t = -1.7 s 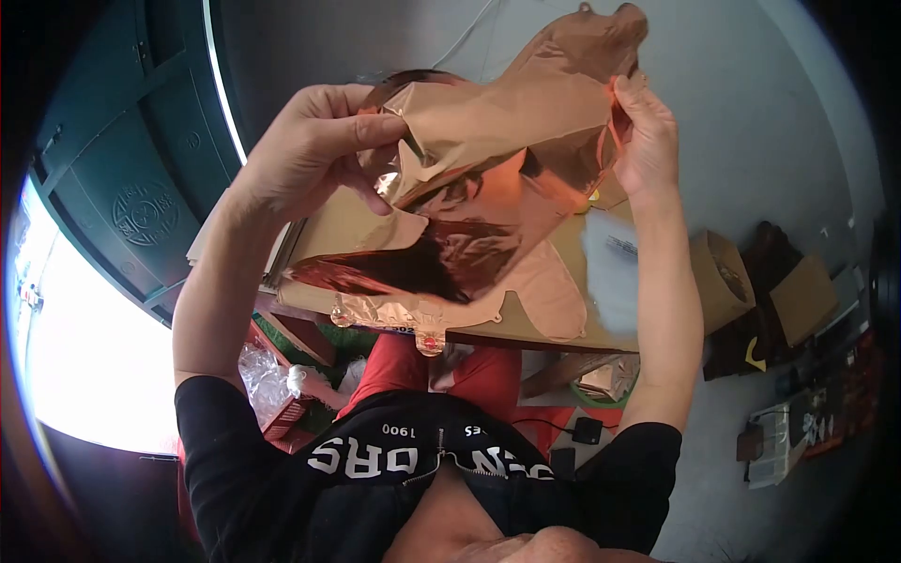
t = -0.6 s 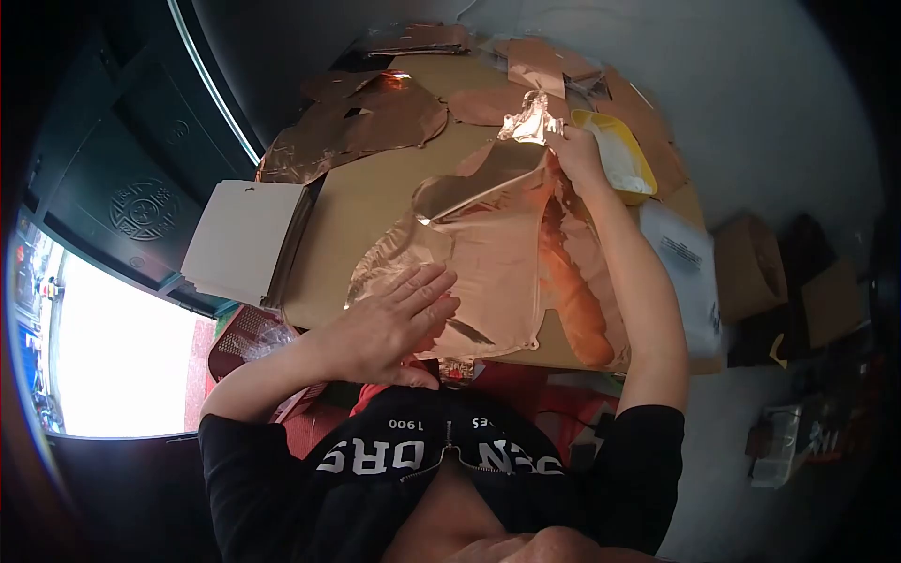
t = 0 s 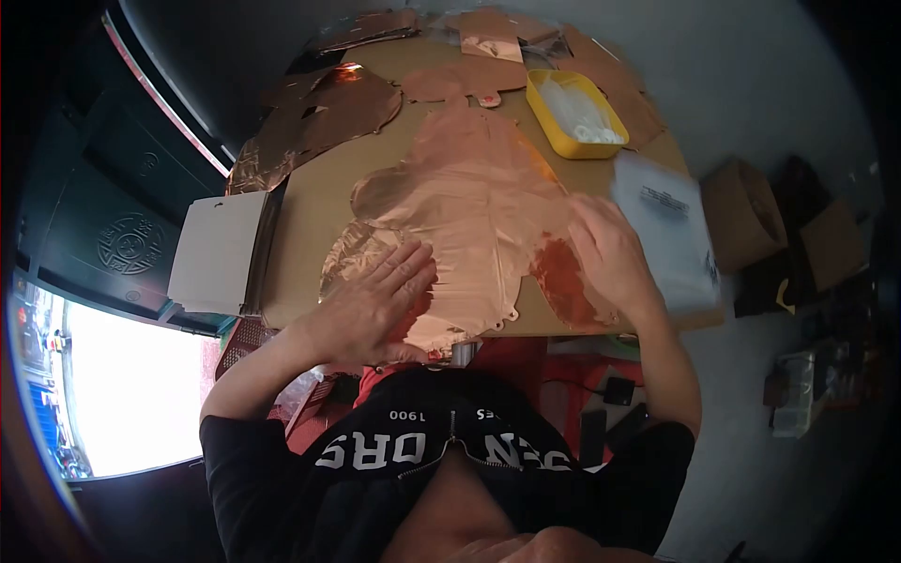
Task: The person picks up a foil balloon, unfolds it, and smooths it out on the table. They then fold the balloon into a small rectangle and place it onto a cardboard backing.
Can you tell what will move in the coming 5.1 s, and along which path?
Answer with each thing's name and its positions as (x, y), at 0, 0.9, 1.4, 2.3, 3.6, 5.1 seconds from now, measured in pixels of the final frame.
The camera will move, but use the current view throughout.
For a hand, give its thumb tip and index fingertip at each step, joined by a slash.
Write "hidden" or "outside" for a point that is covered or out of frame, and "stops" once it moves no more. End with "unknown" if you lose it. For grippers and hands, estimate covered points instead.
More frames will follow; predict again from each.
large rose-gold foil balloon: (465, 232) (492, 238) (496, 236) (482, 245) (494, 251) (495, 256)
left hand: (425, 360)/(428, 263) (466, 284)/(467, 205) (470, 301)/(492, 220) (428, 240)/(419, 178) (479, 287)/(483, 211) (479, 293)/(483, 217)
right hand: (575, 225)/(575, 203) (516, 334)/(517, 304) (515, 332)/(517, 303) (548, 312)/(560, 266) (536, 323)/(534, 291) (559, 317)/(565, 285)

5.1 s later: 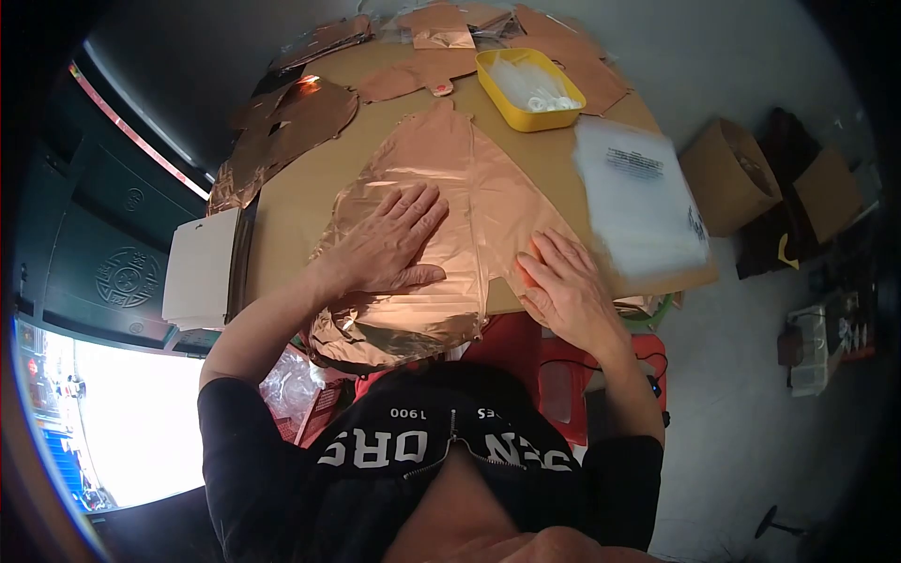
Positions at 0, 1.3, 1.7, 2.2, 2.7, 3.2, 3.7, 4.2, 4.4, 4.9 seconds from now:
large rose-gold foil balloon: (453, 236) (451, 233) (451, 233) (449, 235) (427, 242) (395, 261) (393, 257) (403, 252) (406, 250) (426, 235)
right hand: (528, 290)/(529, 256) (529, 287)/(528, 258) (525, 288)/(528, 254) (523, 288)/(526, 255) (488, 290)/(483, 238) (408, 304)/(404, 238) stops

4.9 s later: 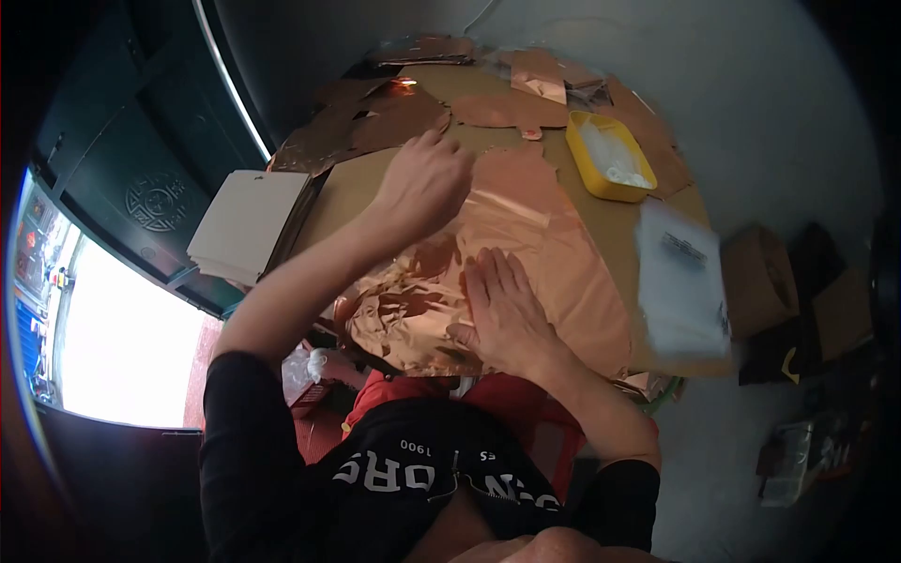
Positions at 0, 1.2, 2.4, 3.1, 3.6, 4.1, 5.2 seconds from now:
large rose-gold foil balloon: (496, 265) (491, 254) (463, 271) (467, 268) (479, 269) stops
left hand: (459, 180)/(457, 167) (508, 116)/(496, 105) (359, 338)/(360, 351) (350, 302)/(331, 280) (371, 296)/(352, 279) (366, 289)/(356, 285) (370, 346)/(373, 332)

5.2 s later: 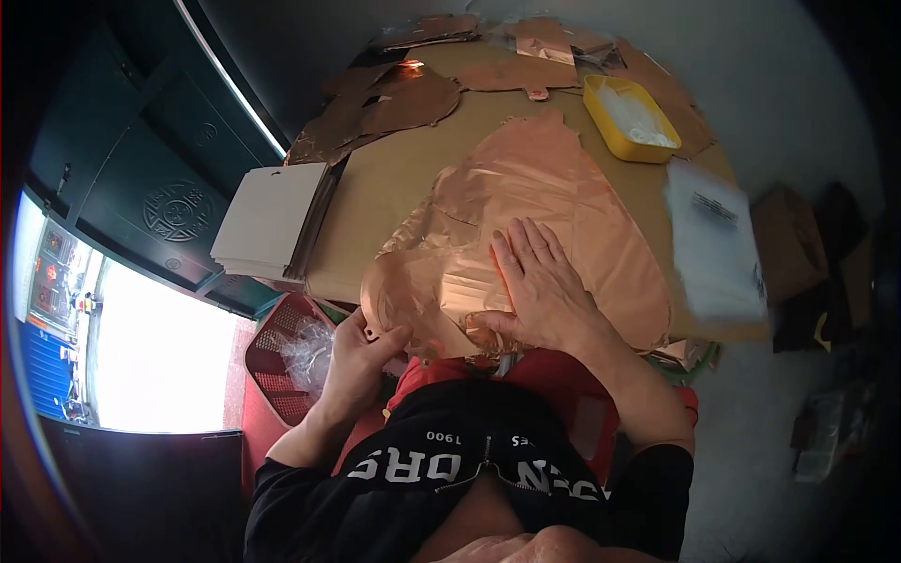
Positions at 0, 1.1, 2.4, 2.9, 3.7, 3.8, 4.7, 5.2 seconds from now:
large rose-gold foil balloon: (514, 239) (519, 224) (520, 219) (520, 224) (522, 226) (522, 227) (517, 233) (511, 232)
left hand: (403, 327)/(405, 313) (506, 349)/(495, 335) (476, 319)/(487, 266) (462, 320)/(470, 268) (479, 316)/(486, 264) (481, 316)/(488, 263) (481, 313)/(486, 267) (473, 304)/(474, 252)
right hand: (482, 314)/(504, 236) (491, 313)/(500, 234) (503, 307)/(511, 231) (500, 302)/(510, 234) (499, 311)/(507, 235) (499, 310)/(507, 234) (529, 288)/(546, 222) (504, 299)/(519, 234)

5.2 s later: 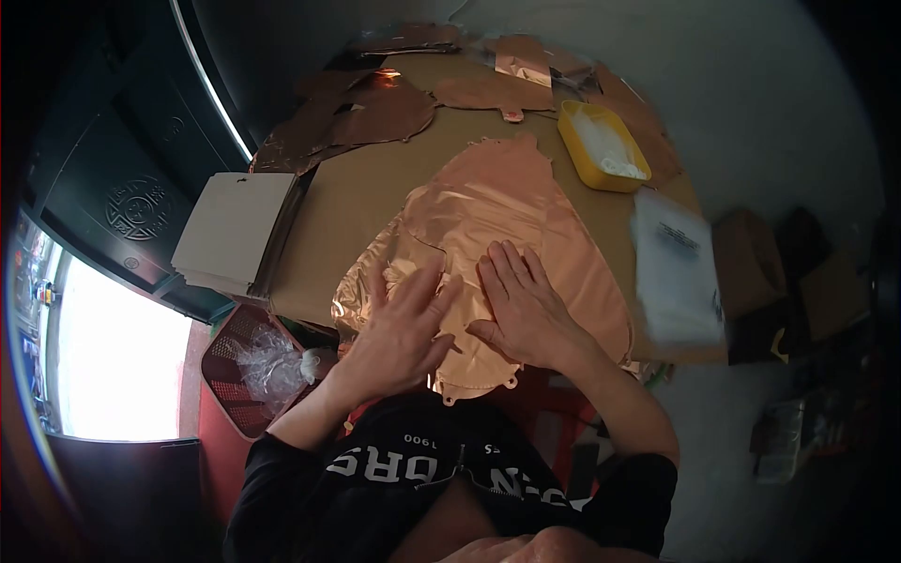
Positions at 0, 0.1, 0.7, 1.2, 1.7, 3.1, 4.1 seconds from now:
large rose-gold foil balloon: (481, 260) (482, 261) (492, 263) (490, 263) (492, 263) (514, 264) (505, 264)
left hand: (442, 331)/(445, 281) (417, 307)/(410, 261) (370, 263)/(349, 257) (371, 257)/(362, 259) (382, 256)/(374, 263) (462, 212)/(451, 172) (494, 254)/(476, 184)
right hand: (471, 325)/(488, 261) (471, 326)/(489, 261) (471, 322)/(486, 261) (470, 323)/(486, 261) (470, 326)/(486, 263) (476, 331)/(468, 273) (525, 312)/(530, 263)

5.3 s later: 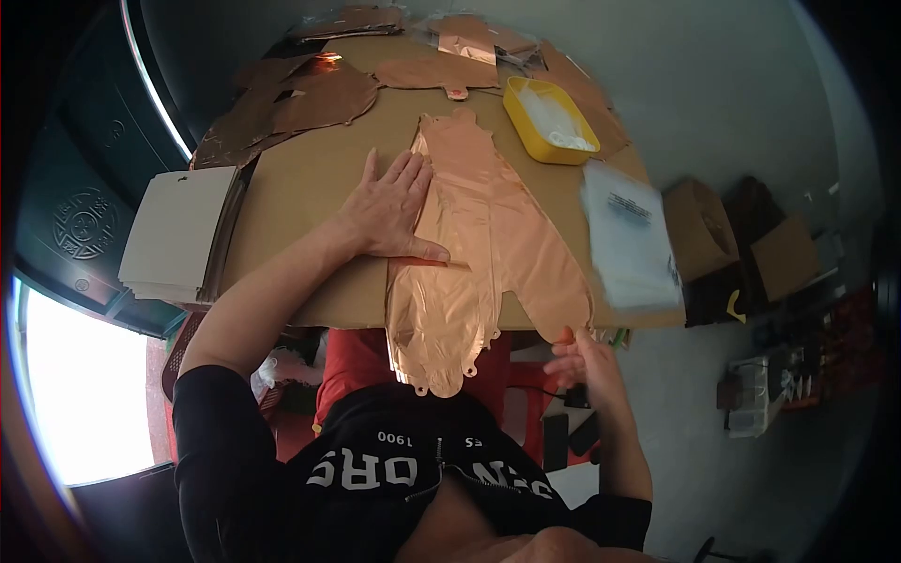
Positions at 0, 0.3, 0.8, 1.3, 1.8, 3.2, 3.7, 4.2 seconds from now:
large rose-gold foil balloon: (472, 251) (472, 247) (452, 246) (449, 244) (449, 248) (443, 254) stops
left hand: (442, 261)/(420, 164) (441, 262)/(421, 165) (442, 260)/(421, 164) (431, 233)/(422, 163) stops
right hand: (582, 327)/(563, 354) (580, 326)/(568, 339) (510, 302)/(510, 294) (453, 325)/(448, 312) (495, 225)/(504, 188) (476, 278)/(463, 230) (433, 284)/(444, 216) (432, 298)/(445, 212)

